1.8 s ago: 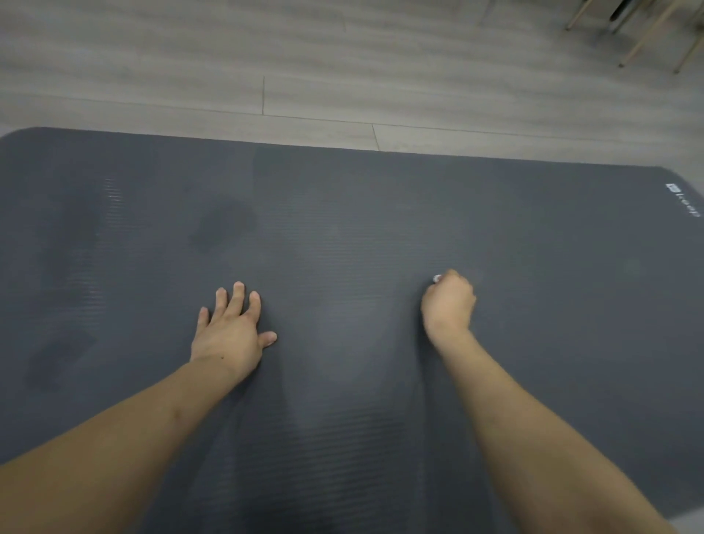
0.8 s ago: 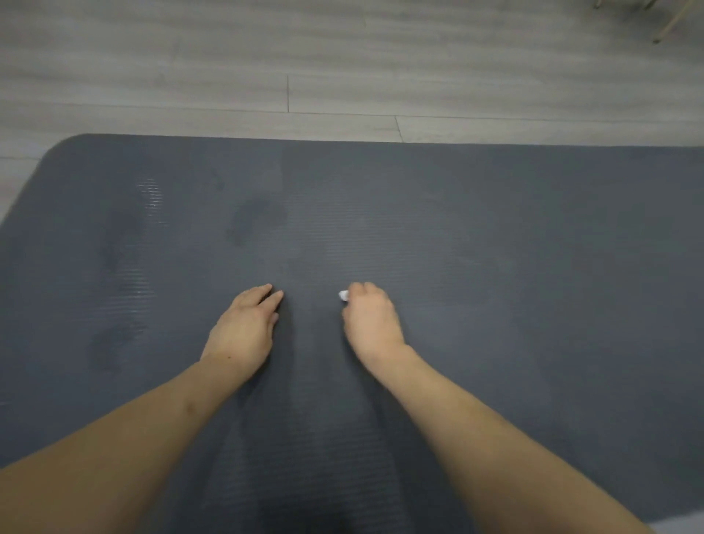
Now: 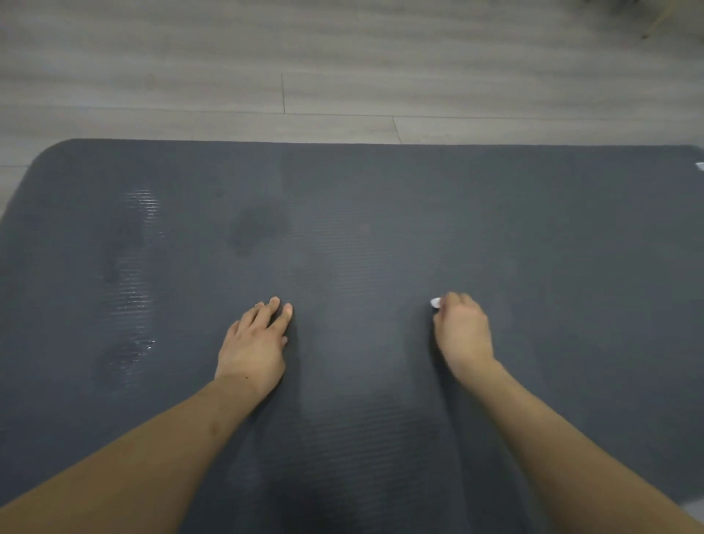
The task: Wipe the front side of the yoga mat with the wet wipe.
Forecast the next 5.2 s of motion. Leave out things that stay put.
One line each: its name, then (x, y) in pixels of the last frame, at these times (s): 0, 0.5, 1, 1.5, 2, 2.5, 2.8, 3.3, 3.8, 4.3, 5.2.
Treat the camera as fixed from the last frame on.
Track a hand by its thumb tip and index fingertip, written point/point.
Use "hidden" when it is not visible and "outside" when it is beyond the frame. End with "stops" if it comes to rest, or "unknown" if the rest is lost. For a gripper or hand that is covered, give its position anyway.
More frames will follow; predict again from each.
crumpled white wet wipe: (436, 303) (329, 324) (478, 306) (487, 293) (330, 357) (334, 342) (451, 337) (428, 350) (427, 353) (544, 346) (407, 372)
left hand: (281, 332)/(284, 299) (275, 340)/(279, 304) (310, 341)/(298, 311) (310, 340)/(299, 309) (285, 361)/(279, 331) (273, 362)/(276, 331) (300, 371)/(300, 349) (303, 375)/(305, 351) (306, 374)/(308, 348) (301, 379)/(307, 353) (276, 402)/(284, 379)
right hand: (448, 321)/(449, 317) (337, 336)/(336, 328) (482, 321)/(480, 313) (496, 303)/(496, 303) (341, 370)/(336, 366) (342, 364)/(340, 354) (463, 358)/(463, 353) (439, 366)/(430, 358) (431, 360)/(428, 359) (548, 344)/(554, 360) (409, 400)/(408, 384)

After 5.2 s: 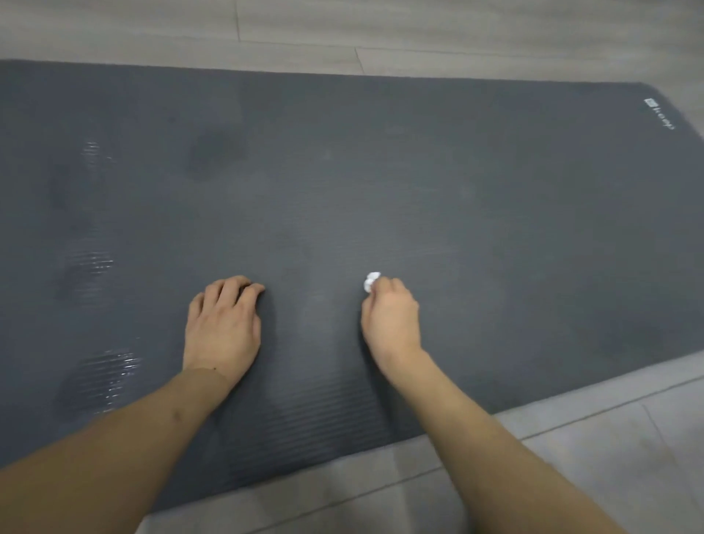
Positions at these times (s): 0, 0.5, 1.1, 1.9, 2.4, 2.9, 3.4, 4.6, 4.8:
crumpled white wet wipe: (372, 282) (413, 287) (269, 315) (389, 314) (367, 329) (521, 309) (441, 315) (339, 289) (275, 340)
left hand: (246, 310)/(252, 291) (248, 308)/(247, 292) (246, 304)/(248, 290) (303, 308)/(308, 293) (333, 310)/(338, 293) (334, 314)/(340, 296) (333, 314)/(340, 295) (241, 371)/(242, 347) (238, 373)/(240, 348)
right hand: (374, 307)/(373, 293) (430, 290)/(431, 295) (275, 337)/(273, 328) (403, 326)/(405, 319) (384, 345)/(377, 336) (538, 316)/(537, 324) (449, 330)/(452, 331) (353, 295)/(353, 296) (290, 339)/(293, 342)

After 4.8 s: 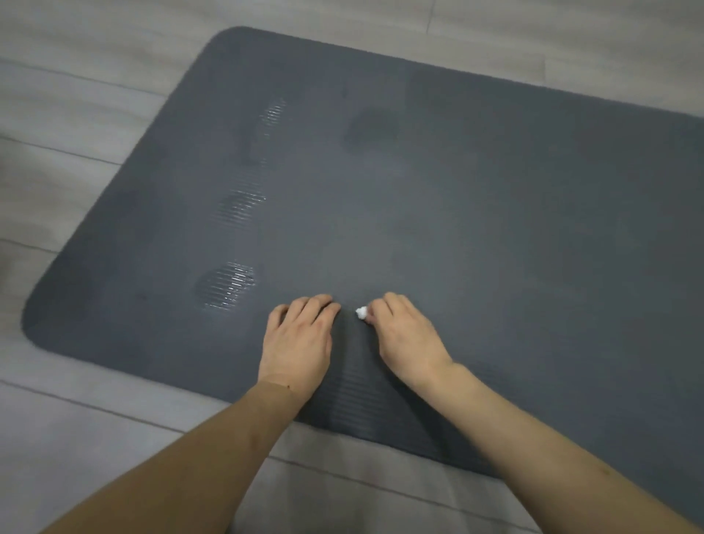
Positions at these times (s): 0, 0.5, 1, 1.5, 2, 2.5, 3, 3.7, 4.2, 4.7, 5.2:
crumpled white wet wipe: (362, 313) (414, 189) (388, 197) (402, 148) (389, 191) (388, 139) (400, 109) (385, 123) (392, 120) (376, 107) (330, 63)
left hand: (322, 326)/(331, 306) (339, 258)/(342, 242) (341, 208)/(341, 197) (338, 213)/(339, 199) (339, 213)/(341, 199) (337, 217)/(340, 201) (339, 217)/(341, 202) (340, 217)/(341, 203) (338, 210)/(346, 205) (222, 123)/(230, 113) (207, 81)/(210, 71)
right hand: (375, 317)/(376, 321) (430, 190)/(430, 191) (403, 197)/(401, 197) (407, 151)/(409, 152) (400, 188)/(400, 193) (402, 138)/(401, 140) (408, 113)/(408, 114) (396, 131)/(394, 131) (402, 129)/(399, 127) (385, 116)/(382, 114) (339, 67)/(337, 68)

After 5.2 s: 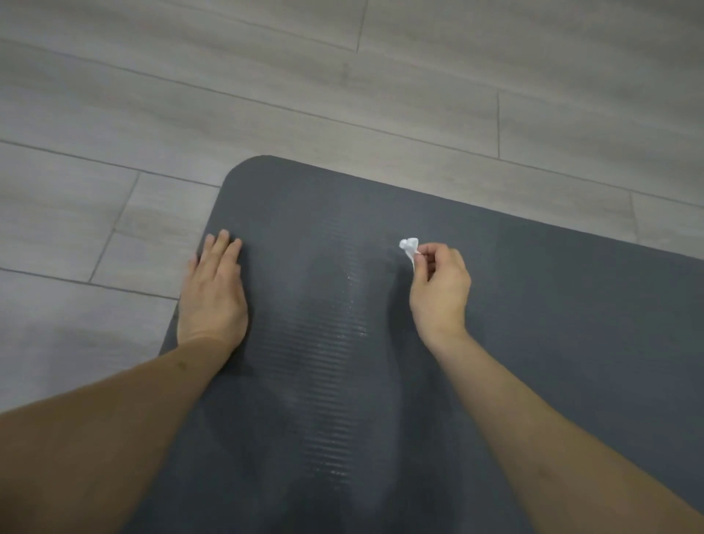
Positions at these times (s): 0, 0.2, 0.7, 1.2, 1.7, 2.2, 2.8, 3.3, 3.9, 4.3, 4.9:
crumpled white wet wipe: (409, 248) (363, 218) (334, 191) (306, 184) (307, 196) (226, 186) (297, 207) (386, 238) (379, 248) (272, 228) (336, 254)
right hand: (424, 257)/(419, 256) (379, 223)/(374, 222) (347, 184)/(341, 184) (313, 175)/(311, 178) (311, 177)/(306, 189) (229, 172)/(226, 180) (294, 193)/(300, 204) (383, 222)/(381, 231) (378, 231)/(375, 240) (277, 217)/(277, 223) (341, 243)/(340, 250)

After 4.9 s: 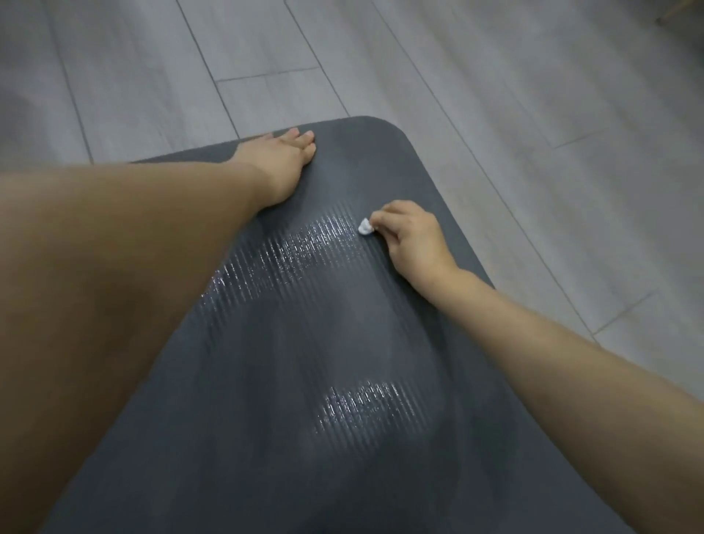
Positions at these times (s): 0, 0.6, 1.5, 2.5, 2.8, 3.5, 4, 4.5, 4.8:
crumpled white wet wipe: (365, 227) (386, 320) (338, 317) (328, 395) (295, 338) (295, 409) (236, 282) (236, 323) (260, 413)
left hand: (284, 158)/(316, 136) (259, 454)/(287, 414) (231, 496)/(248, 441) (237, 488)/(247, 437) (233, 491)/(246, 441) (218, 496)/(229, 444) (223, 487)/(230, 440) (226, 486)/(232, 437) (224, 495)/(232, 445)
right hand: (378, 223)/(372, 228) (399, 315)/(394, 325) (355, 319)/(345, 322) (332, 384)/(339, 388) (314, 334)/(304, 337) (308, 401)/(307, 401) (245, 279)/(245, 283) (241, 315)/(250, 323) (276, 407)/(269, 409)

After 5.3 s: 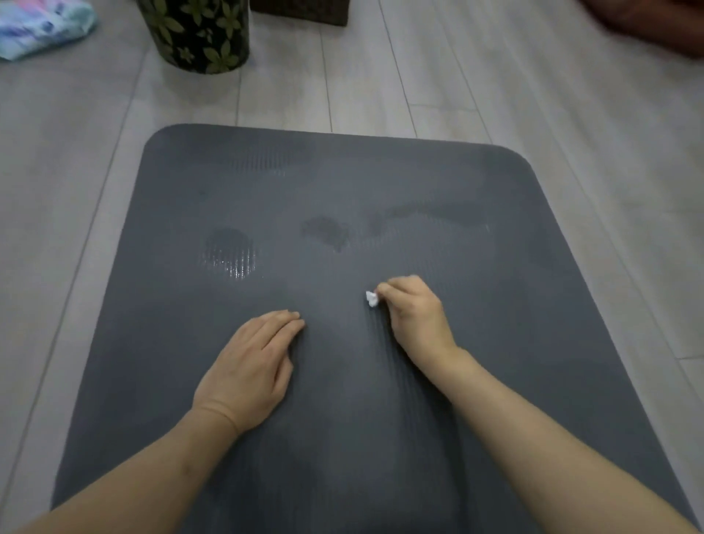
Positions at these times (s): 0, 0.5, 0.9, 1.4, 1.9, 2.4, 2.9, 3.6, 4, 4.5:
crumpled white wet wipe: (372, 298) (367, 332) (364, 239) (331, 210) (316, 235) (321, 301) (312, 322) (310, 335) (292, 320) (273, 321)
left hand: (281, 355)/(295, 329) (282, 355)/(296, 334) (281, 356)/(296, 335) (279, 359)/(295, 336) (280, 357)/(295, 334) (283, 357)/(296, 334) (282, 356)/(296, 332) (269, 356)/(278, 341) (156, 365)/(169, 331) (159, 358)/(162, 325)
right hand: (385, 284)/(378, 298) (379, 323)/(375, 329) (376, 240)/(373, 246) (344, 212)/(336, 216) (329, 231)/(324, 237) (338, 289)/(331, 296) (326, 313)/(321, 317) (326, 331)/(320, 333) (314, 320)/(305, 317) (294, 319)/(287, 318)

